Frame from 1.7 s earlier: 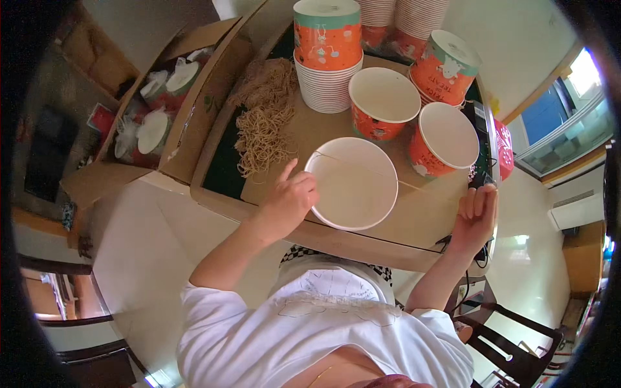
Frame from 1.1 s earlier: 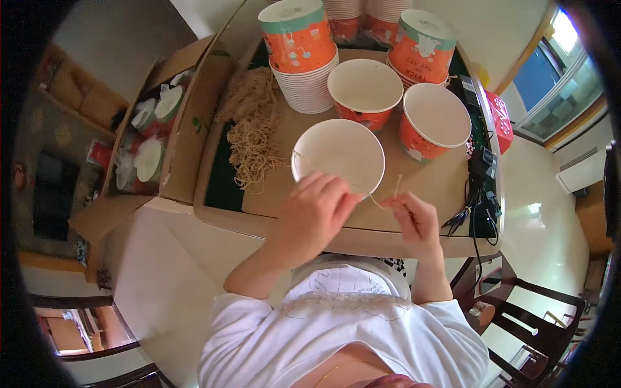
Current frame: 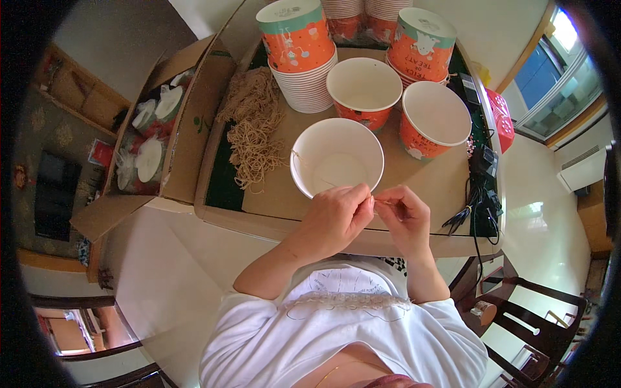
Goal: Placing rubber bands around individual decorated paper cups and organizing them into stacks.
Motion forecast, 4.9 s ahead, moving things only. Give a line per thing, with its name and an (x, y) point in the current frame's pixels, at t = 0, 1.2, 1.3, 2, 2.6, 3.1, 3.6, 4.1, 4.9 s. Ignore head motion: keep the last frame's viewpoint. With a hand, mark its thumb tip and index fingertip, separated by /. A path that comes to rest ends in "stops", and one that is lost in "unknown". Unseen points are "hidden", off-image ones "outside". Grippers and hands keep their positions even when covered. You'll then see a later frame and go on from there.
piece of tan twine: (330, 184) (327, 182) (327, 182) (337, 186) (340, 183) (322, 173) (317, 176) (315, 174) (314, 184)
left hand: (369, 202)/(362, 203) (369, 193)/(365, 194) (369, 194)/(365, 194) (347, 180)/(345, 174) (347, 178)/(345, 172) (344, 182)/(344, 174) (350, 192)/(352, 182) (351, 194)/(352, 182) (355, 195)/(359, 186)
right hand: (376, 206)/(378, 198) (377, 198)/(378, 195) (377, 198)/(378, 196) (358, 192)/(365, 185) (362, 188)/(368, 182) (357, 198)/(363, 191) (365, 190)/(371, 187) stops

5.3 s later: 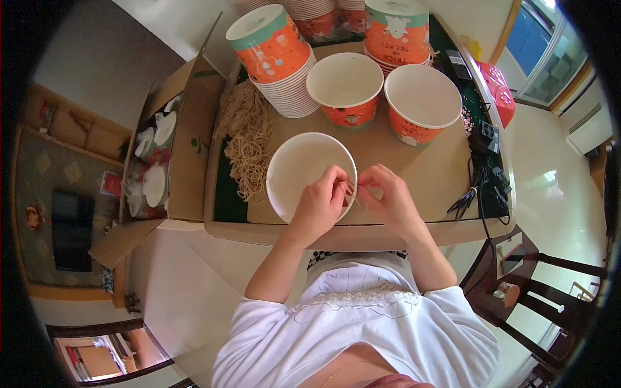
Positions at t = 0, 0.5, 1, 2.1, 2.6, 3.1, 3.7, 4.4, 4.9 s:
orange decorated paper cup: (312, 177) (316, 182) (318, 182) (316, 179) (313, 166) (313, 167) (309, 176) (307, 182) (301, 185)
piece of tan twine: (347, 188) (344, 182) (346, 176) (345, 164) (350, 180) (344, 177) (347, 181) (339, 177) (342, 180)
left hand: (343, 183)/(342, 180) (344, 175)/(344, 175) (348, 194)/(346, 190) (362, 191)/(356, 181) (344, 193)/(346, 186) (343, 186)/(345, 183) (348, 200)/(345, 196) (341, 186)/(341, 189) (336, 174)/(339, 184)
right hand: (362, 191)/(361, 185) (358, 184)/(361, 178) (361, 171)/(359, 164) (356, 171)/(357, 170) (358, 168)/(358, 165) (353, 171)/(354, 170) (351, 184)/(350, 180) (349, 184)/(348, 179) (347, 188)/(347, 180)

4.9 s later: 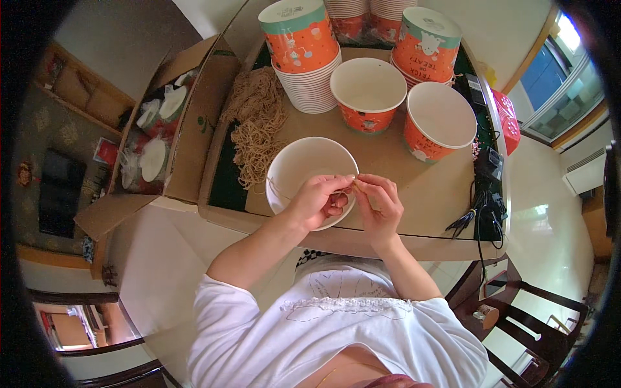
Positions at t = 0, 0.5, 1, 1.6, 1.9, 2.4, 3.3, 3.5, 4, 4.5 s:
piece of tan twine: (352, 183) (284, 197) (283, 193) (280, 194) (280, 193) (339, 188) (340, 192) (346, 191) stops
left hand: (347, 176)/(349, 187) (351, 183)/(354, 184) (348, 184)/(352, 184) (349, 187)/(351, 187) (345, 185)/(345, 186) (344, 188)/(341, 177) (342, 195)/(340, 190) (342, 187)/(340, 184) (343, 178)/(338, 178) (356, 193)/(353, 192)

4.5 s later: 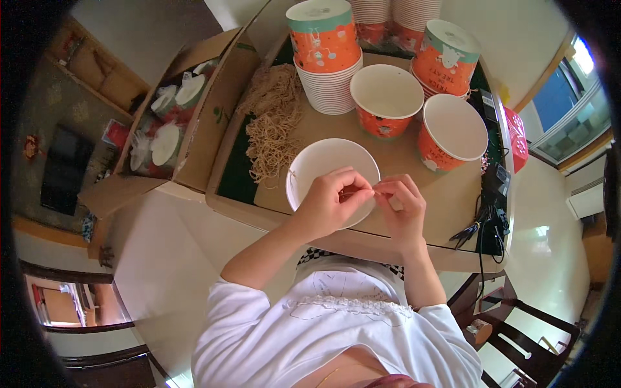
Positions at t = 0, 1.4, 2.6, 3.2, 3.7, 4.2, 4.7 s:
orange decorated paper cup: (333, 182) (338, 195) outside (433, 33) (452, 36) (445, 56) (445, 56)
orange decorated paper cup: (451, 133) (451, 133) (451, 133) (451, 133) (451, 133) (448, 133) (385, 178)
piece of tan twine: (357, 190) (380, 171) hidden hidden hidden hidden hidden
left hand: (368, 194)/(365, 194) (355, 150)/(361, 156) (505, 8)/(505, 8) (495, 80)/(499, 70) (455, 31)/(453, 22) (393, 98)/(393, 73) (276, 181)/(275, 177)
right hand: (377, 192)/(379, 189) (382, 179)/(385, 168) (488, 8)/(496, 11) (481, 52)/(476, 48) (492, 92)/(487, 88) (479, 131)/(476, 121) (435, 163)/(429, 150)

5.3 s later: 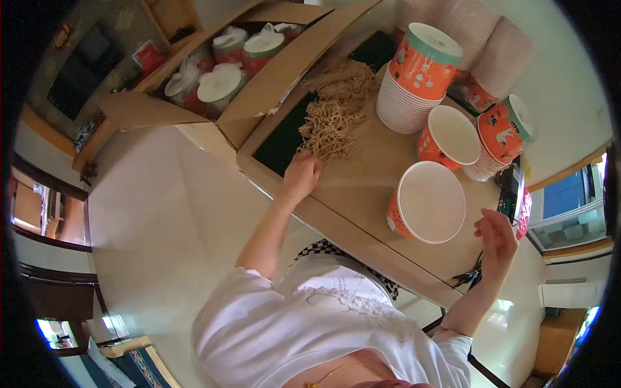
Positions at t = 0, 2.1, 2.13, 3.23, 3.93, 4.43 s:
piece of tan twine: hidden hidden hidden (406, 226) (409, 235) (432, 242)
left hand: (320, 172)/(316, 169) (333, 168)/(337, 160) (334, 166)/(339, 159) (403, 227)/(400, 229) (402, 234)/(400, 231) (427, 242)/(431, 233)
right hand: (485, 223)/(483, 212) (479, 300)/(477, 306) (481, 297)/(480, 303) (407, 233)/(409, 228) (408, 239)/(411, 235) (431, 247)/(435, 246)

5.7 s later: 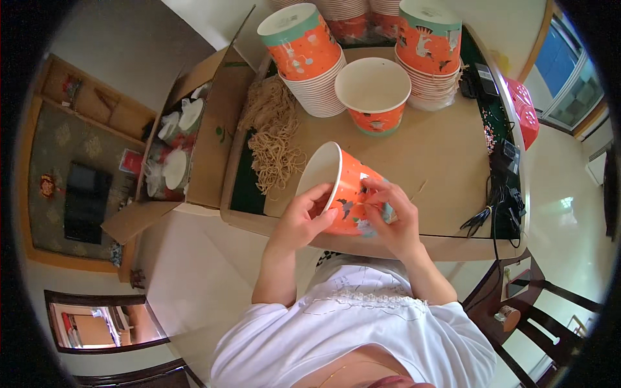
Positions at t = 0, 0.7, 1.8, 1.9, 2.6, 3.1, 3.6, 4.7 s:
orange decorated paper cup: (344, 191) (349, 187) (352, 180) (352, 180) (347, 184) (349, 182) (342, 179) (335, 189)
piece of tan twine: (415, 195) (420, 190) (418, 191) (417, 191) (421, 188) (421, 187) (420, 187) (363, 191)
left hand: (336, 215)/(341, 185) (358, 211)/(358, 192) (356, 204)/(353, 189) (357, 204)/(355, 189) (362, 205)/(361, 190) (361, 207)/(362, 189) (362, 212)/(367, 195) (343, 191)/(346, 194)
right hand: (368, 208)/(371, 203) (377, 204)/(379, 199) (370, 211)/(373, 207) (369, 210)/(372, 207) (376, 195)/(380, 191) (374, 195)/(377, 192) (375, 199)/(379, 198) (375, 198)/(376, 190)

